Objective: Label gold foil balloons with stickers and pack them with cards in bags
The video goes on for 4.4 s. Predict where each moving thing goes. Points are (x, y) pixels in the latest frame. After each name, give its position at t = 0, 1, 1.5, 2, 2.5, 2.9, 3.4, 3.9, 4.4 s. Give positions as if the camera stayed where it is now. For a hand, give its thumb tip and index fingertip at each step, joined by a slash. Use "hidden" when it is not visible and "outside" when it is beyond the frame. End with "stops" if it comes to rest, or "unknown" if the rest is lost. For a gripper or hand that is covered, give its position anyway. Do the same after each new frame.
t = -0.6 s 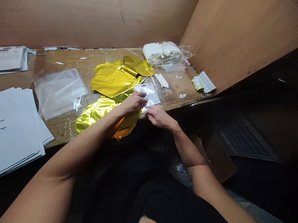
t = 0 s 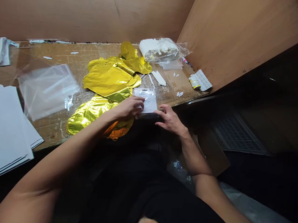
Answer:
clear bag packed with white card: (145, 101) (29, 52) outside stops
gold foil balloon: (135, 61) (135, 61) (129, 66) (117, 67) (103, 53) (74, 33) outside (109, 48) (126, 55)
left hand: (142, 109)/(143, 110) (15, 38)/outside (119, 74)/(124, 75) (110, 47)/(111, 52) (68, 21)/(70, 25) outside outside outside (107, 17)/(109, 25)
right hand: (157, 121)/(157, 114) (177, 117)/(176, 121) (186, 127)/(186, 126) (129, 49)/(136, 66) (119, 23)/(122, 28) (85, 30)/outside outside outside (128, 17)/(129, 11)

